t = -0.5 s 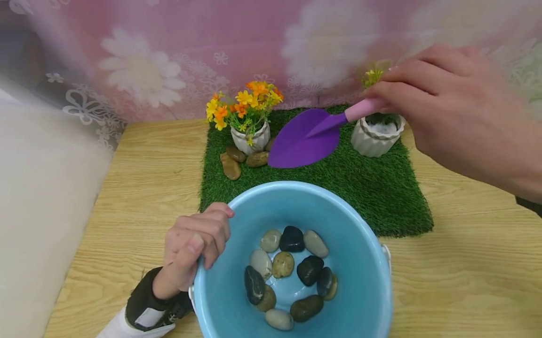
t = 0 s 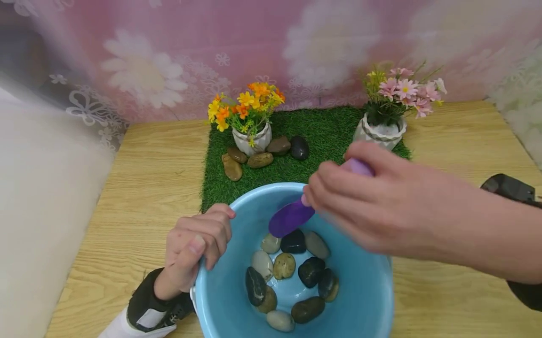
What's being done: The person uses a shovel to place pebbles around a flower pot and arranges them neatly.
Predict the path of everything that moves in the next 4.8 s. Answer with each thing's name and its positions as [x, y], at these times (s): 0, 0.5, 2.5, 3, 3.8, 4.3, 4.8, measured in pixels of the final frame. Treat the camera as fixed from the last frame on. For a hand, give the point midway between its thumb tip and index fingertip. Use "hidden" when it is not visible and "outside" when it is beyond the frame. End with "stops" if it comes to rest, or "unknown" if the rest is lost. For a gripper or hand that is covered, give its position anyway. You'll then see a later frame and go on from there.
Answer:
purple shovel with pink handle: hidden [306, 228] [303, 184] [327, 131] [313, 107] [301, 168] [289, 239]
black pebble: [293, 241] hidden [256, 208] [295, 133] [280, 124] stops

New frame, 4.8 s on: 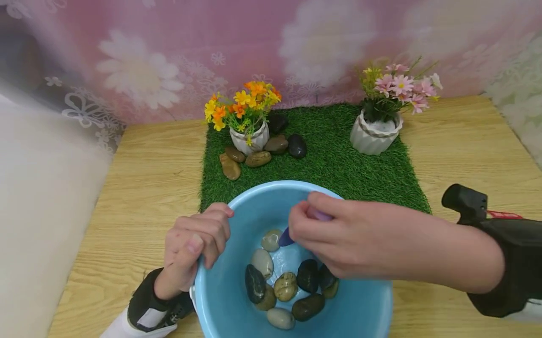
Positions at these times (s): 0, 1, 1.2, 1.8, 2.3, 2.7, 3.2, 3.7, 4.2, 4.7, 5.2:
purple shovel with pink handle: [287, 237] [291, 278] [289, 275] [298, 260] [306, 157] [318, 132] [314, 132] [321, 124] [312, 113] [300, 165] [286, 249]
black angular pebble: [307, 275] [275, 300] [272, 300] [269, 289] [270, 166] [287, 136] [288, 135] [287, 130] [275, 128] stops
light gray oval pebble: [280, 318] [271, 322] [267, 324] [268, 331] [292, 308] stops
right hand: [329, 226] [316, 249] [318, 246] [345, 213] [367, 137] [360, 119] [346, 121] [353, 114] [353, 100] [370, 145] [311, 232]

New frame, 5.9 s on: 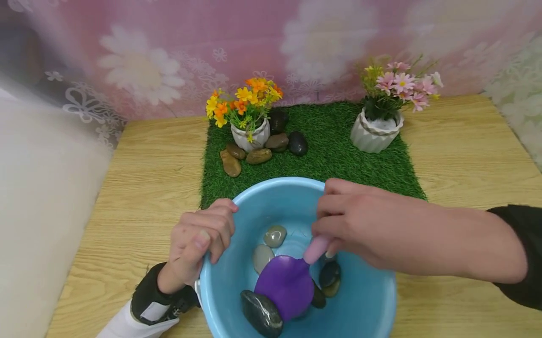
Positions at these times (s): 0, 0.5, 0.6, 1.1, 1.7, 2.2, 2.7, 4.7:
purple shovel with pink handle: [292, 277] [316, 215] [329, 185] [365, 148] [361, 153] [340, 158] [298, 239] [369, 144]
dark oblong pebble with white streaks: [262, 313] [264, 236] [277, 195] [328, 139] [336, 134] stops
mottled yellow pebble: [285, 275] [285, 275] [285, 275] [285, 275] [285, 275] [285, 275] [285, 275] [328, 138]
right hand: [329, 247] [399, 184] [401, 172] [406, 151] [395, 165] [418, 167] [324, 218] [417, 141]

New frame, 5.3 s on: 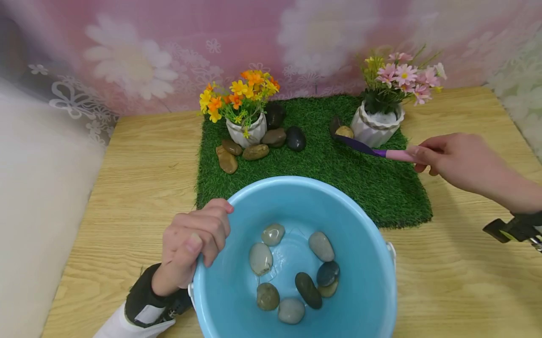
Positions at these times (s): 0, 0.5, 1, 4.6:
purple shovel with pink handle: [368, 150] [328, 172] [284, 233] hidden
mottled yellow pebble: [344, 133] [340, 144] stops
right hand: [414, 154] [410, 162] [312, 221] unknown

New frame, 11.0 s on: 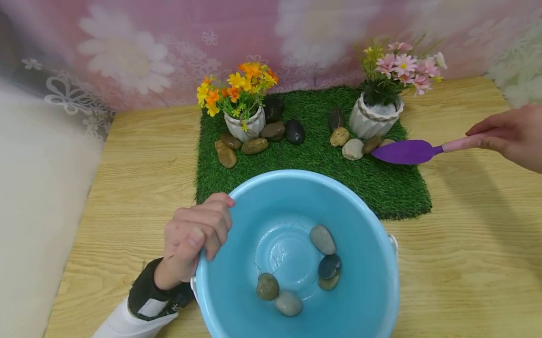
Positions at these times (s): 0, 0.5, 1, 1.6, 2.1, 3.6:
purple shovel with pink handle: [419, 151] hidden hidden [309, 278] [305, 236] hidden
gray oblong pebble: [323, 239] [323, 239] hidden hidden [284, 249] [283, 249]

